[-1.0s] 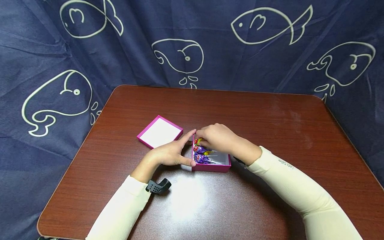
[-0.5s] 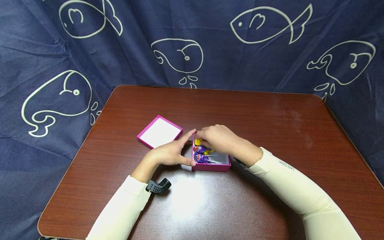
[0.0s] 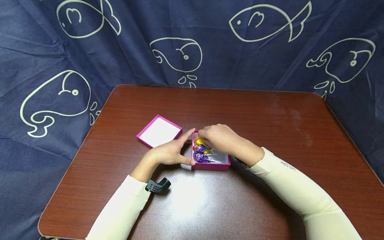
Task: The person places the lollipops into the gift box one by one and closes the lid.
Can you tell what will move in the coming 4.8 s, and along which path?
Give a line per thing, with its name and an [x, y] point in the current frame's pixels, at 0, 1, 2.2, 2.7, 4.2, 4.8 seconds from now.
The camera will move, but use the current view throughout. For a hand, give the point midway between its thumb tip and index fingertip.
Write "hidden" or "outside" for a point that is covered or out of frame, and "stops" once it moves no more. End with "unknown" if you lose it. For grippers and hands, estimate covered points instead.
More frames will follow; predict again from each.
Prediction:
pink box lid with white inside: [159, 132] [159, 132] [159, 132] [164, 135] [179, 111] [212, 123]
right hand: [207, 141] [203, 143] [209, 129] [183, 130] [201, 115] [231, 128]

